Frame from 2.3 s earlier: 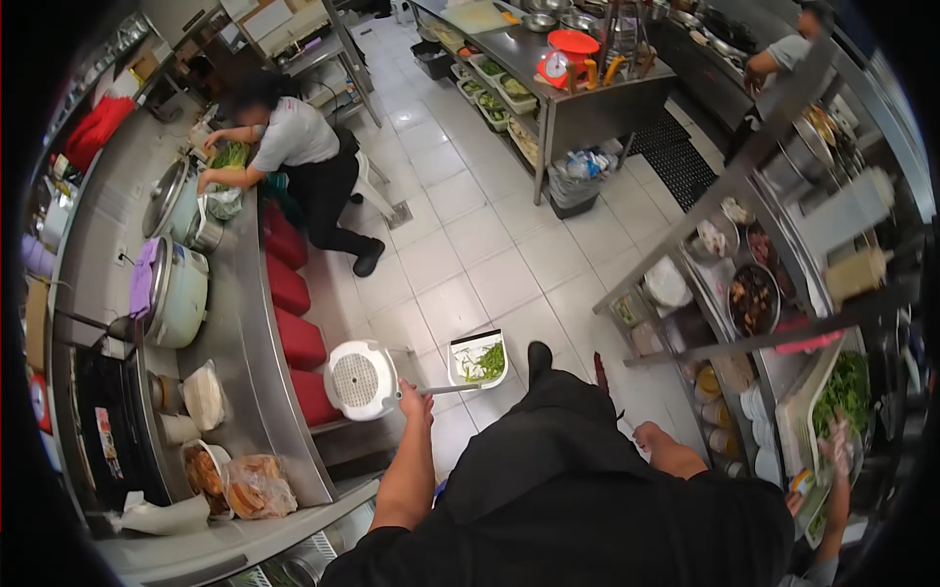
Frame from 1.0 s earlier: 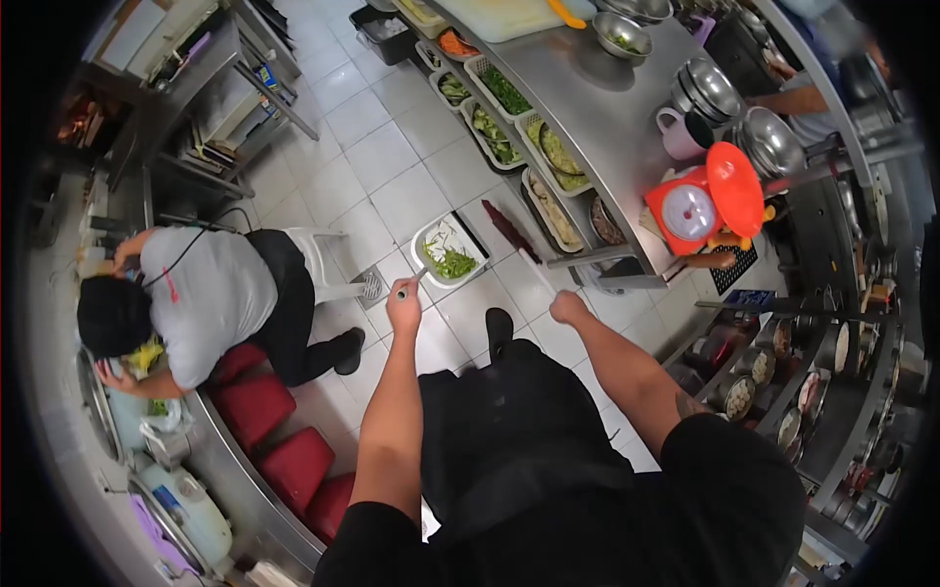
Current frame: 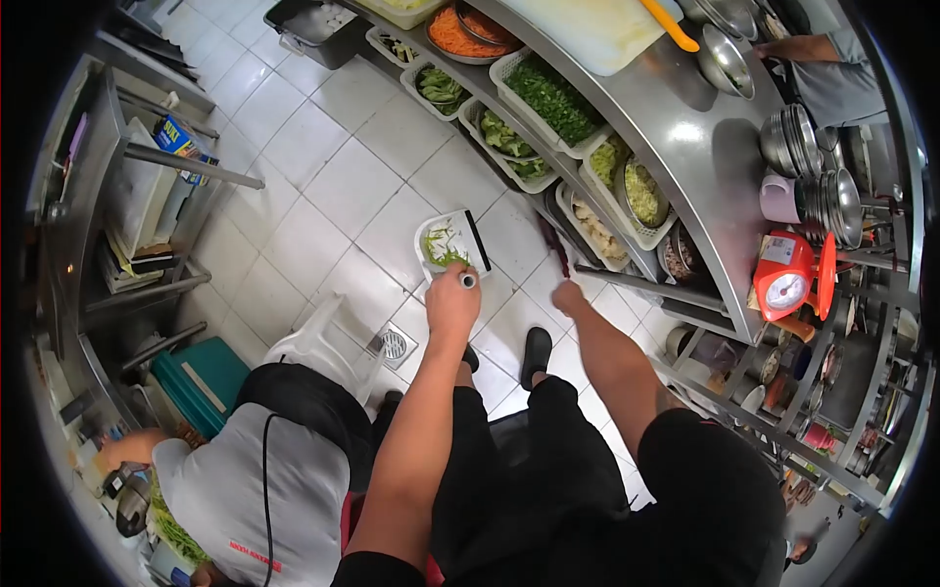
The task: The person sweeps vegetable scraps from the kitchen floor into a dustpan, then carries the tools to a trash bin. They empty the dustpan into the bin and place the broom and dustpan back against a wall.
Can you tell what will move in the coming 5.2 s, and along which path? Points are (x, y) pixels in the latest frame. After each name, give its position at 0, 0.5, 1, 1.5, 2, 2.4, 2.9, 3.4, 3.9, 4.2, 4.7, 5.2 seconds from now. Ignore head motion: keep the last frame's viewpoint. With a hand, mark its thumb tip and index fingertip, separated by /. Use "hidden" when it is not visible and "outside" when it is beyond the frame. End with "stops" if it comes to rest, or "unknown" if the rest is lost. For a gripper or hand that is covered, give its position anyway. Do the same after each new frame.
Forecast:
white long-handled dustpan: (449, 244) (437, 219) (414, 172) (261, 117) (246, 118) (247, 119) (234, 139) (225, 146) (210, 155) (214, 151) (203, 157) (197, 199)
red broom with white handle: (554, 242) (555, 262) (540, 224) (424, 123) (413, 117) (328, 109) (285, 150) (272, 163) (267, 166) (264, 70) (231, 158) (230, 197)
left hand: (472, 270)/(466, 272) (440, 238)/(437, 239) (364, 184)/(365, 186) (249, 153)/(249, 157) (252, 129)/(252, 135) (226, 145)/(228, 149) (223, 164)/(224, 167) (213, 172)/(214, 177) (200, 190)/(201, 194) (195, 212)/(198, 216) (188, 217)/(191, 220) (206, 255)/(208, 255)
right hand: (554, 302)/(557, 302) (555, 324)/(555, 328) (555, 304)/(556, 308) (404, 168)/(407, 173) (407, 167)/(413, 169) (393, 154)/(402, 158) (370, 157)/(378, 160) (344, 165)/(352, 163) (333, 159)/(342, 160) (314, 85)/(318, 86) (309, 108)/(314, 110) (287, 144)/(292, 144)

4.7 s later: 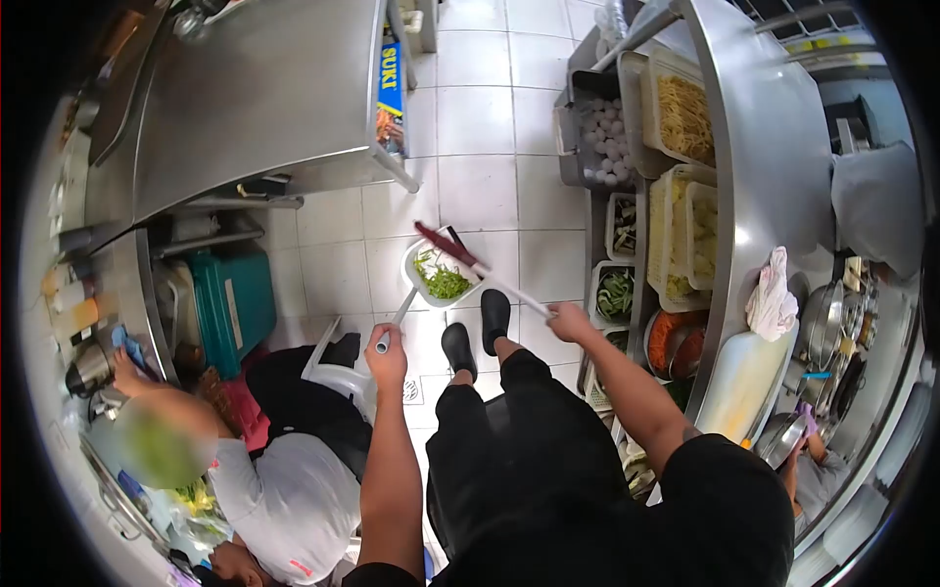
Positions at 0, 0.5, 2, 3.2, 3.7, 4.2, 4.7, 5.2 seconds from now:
white long-handled dustpan: (442, 267) (402, 292) (391, 394) (457, 405) (471, 381) (466, 241) (488, 191) (516, 175)
red broom with white handle: (448, 245) (418, 278) (337, 313) (505, 313) (516, 297) (579, 185) (504, 182) (523, 183)
left hand: (394, 328)/(394, 330) (386, 367)/(387, 366) (426, 468)/(423, 468) (439, 469)/(442, 468) (428, 442)/(430, 441) (429, 270)/(427, 271) (442, 206)/(437, 212) (461, 204)/(456, 211)
right hand: (552, 317)/(550, 311) (512, 322)/(513, 317) (418, 340)/(413, 326) (549, 385)/(550, 380) (572, 393)/(574, 383) (581, 253)/(584, 252) (569, 275)/(567, 272) (558, 261)/(556, 263)

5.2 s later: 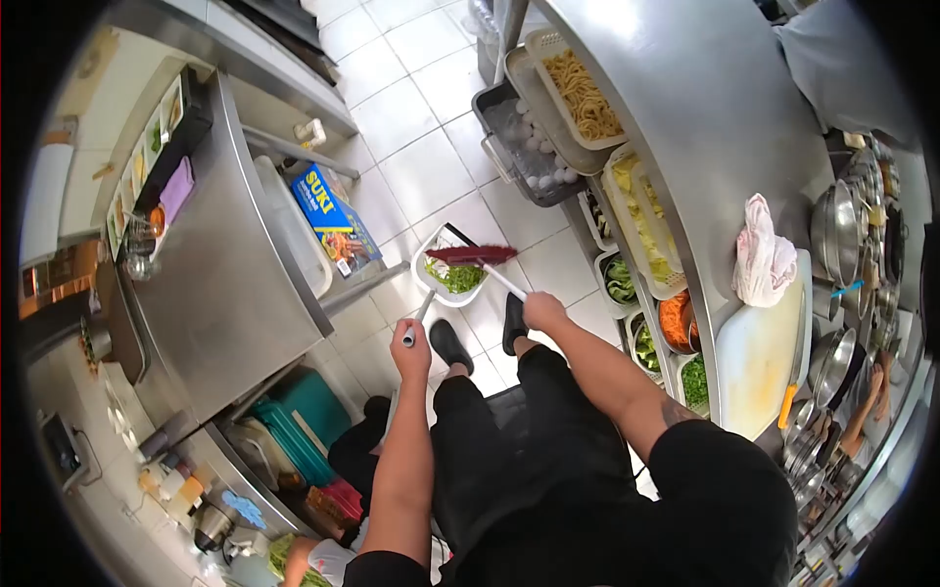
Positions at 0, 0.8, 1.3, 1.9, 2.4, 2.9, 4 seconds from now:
white long-handled dustpan: (451, 267) (514, 349) (528, 360) (512, 340) (447, 274) (397, 184) outside
red broom with white handle: (470, 255) (588, 469) (569, 494) (587, 447) (588, 429) (600, 393) (548, 259)
left hand: (416, 322)/(417, 327) (429, 273)/(426, 271) (486, 292)/(471, 280) (419, 273)/(422, 273) (373, 265)/(384, 264) (354, 203)/(352, 202) outside
right hand: (532, 311)/(533, 311) (538, 498)/(535, 492) (527, 518)/(524, 510) (549, 494)/(544, 497) (583, 476)/(582, 481) (593, 472)/(590, 478) (557, 361)/(551, 370)

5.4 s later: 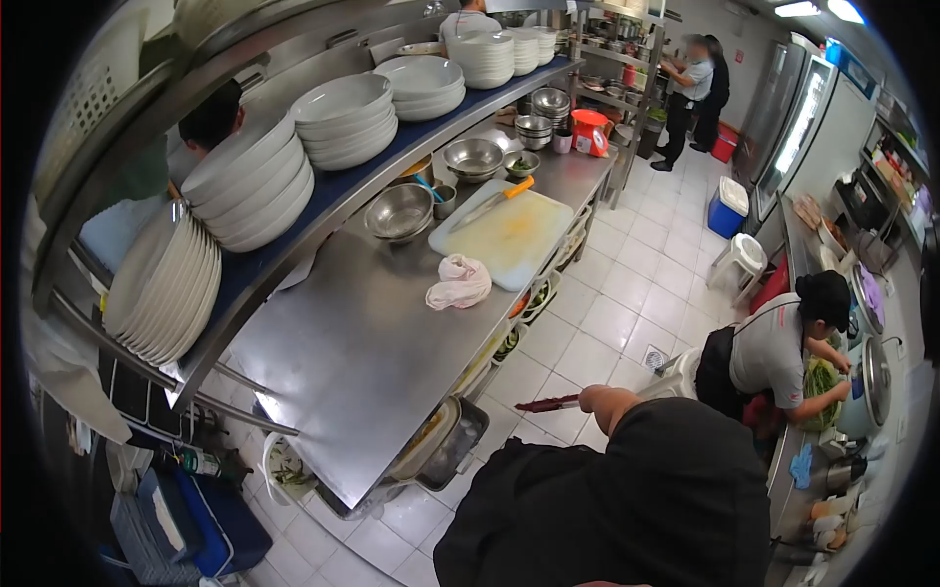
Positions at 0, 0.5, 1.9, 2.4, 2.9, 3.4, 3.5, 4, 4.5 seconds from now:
white long-handled dustpan: hidden (315, 490) (301, 498) (272, 499) (248, 519) (252, 523) (253, 522) (206, 548) (176, 575)
red broom with white handle: hidden (538, 402) (505, 411) (497, 425) (406, 450) (332, 511) (305, 497) (176, 488) (202, 508)

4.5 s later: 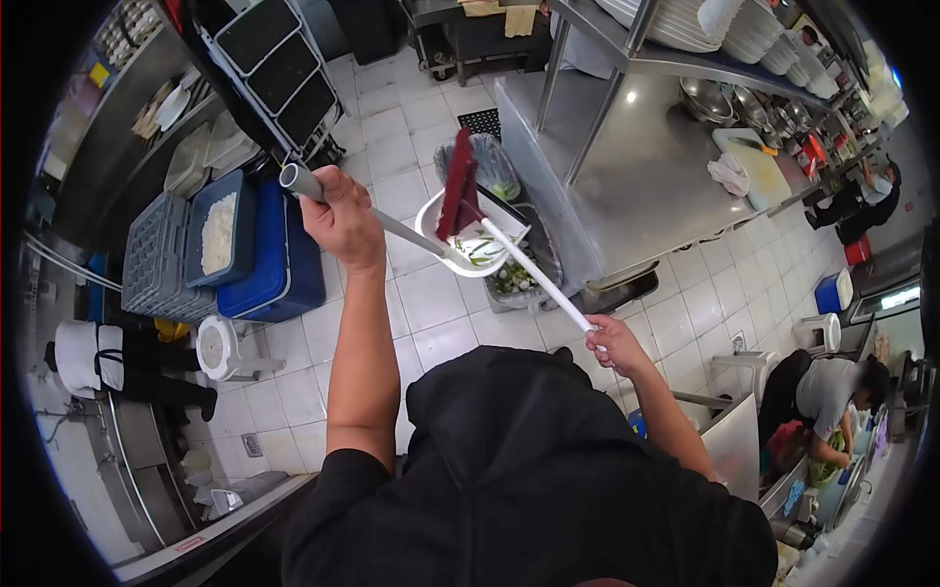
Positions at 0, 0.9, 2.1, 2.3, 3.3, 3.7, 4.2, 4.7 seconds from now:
white long-handled dustpan: (473, 235) (449, 218) (448, 216) (452, 227) stops
red broom with white handle: (460, 186) (481, 196) (497, 201) (475, 191) (476, 171) (488, 213) (486, 192) (469, 179)
left hand: (327, 172)/(340, 178) (403, 180)/(404, 195) (450, 158)/(432, 176) (461, 155)/(441, 174) (438, 153)/(431, 168) (447, 163)/(433, 180) (457, 160)/(445, 174) (448, 151)/(438, 165)
right hand: (590, 335)/(583, 318) (613, 350)/(609, 331) (610, 350)/(607, 334) (599, 346)/(594, 330) (589, 331)/(585, 314) (610, 354)/(608, 338) (601, 340)/(601, 322) (587, 333)/(586, 316)

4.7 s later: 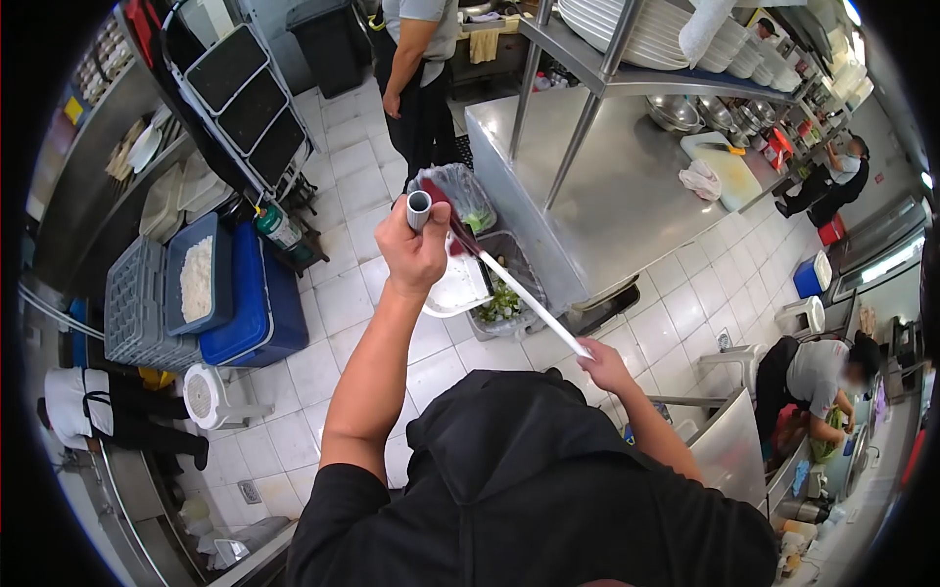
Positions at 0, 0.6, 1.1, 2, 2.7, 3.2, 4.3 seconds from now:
white long-handled dustpan: (454, 279) (418, 296) (366, 346) (266, 567) (166, 510) (135, 528) outside
red broom with white handle: (451, 219) (459, 229) (459, 268) (208, 487) (134, 493) (127, 533) hidden
left hand: (441, 205)/(431, 218) (426, 207)/(411, 226) (302, 338)/(313, 354) (215, 554)/(226, 560) (166, 530)/(174, 534) (132, 536)/(138, 539) unknown
right hand: (582, 361)/(578, 345) (589, 370)/(588, 352) (626, 365)/(620, 347) (291, 456)/(285, 447) (145, 444)/(144, 439) (115, 476)/(114, 473) (129, 550)/(131, 552)

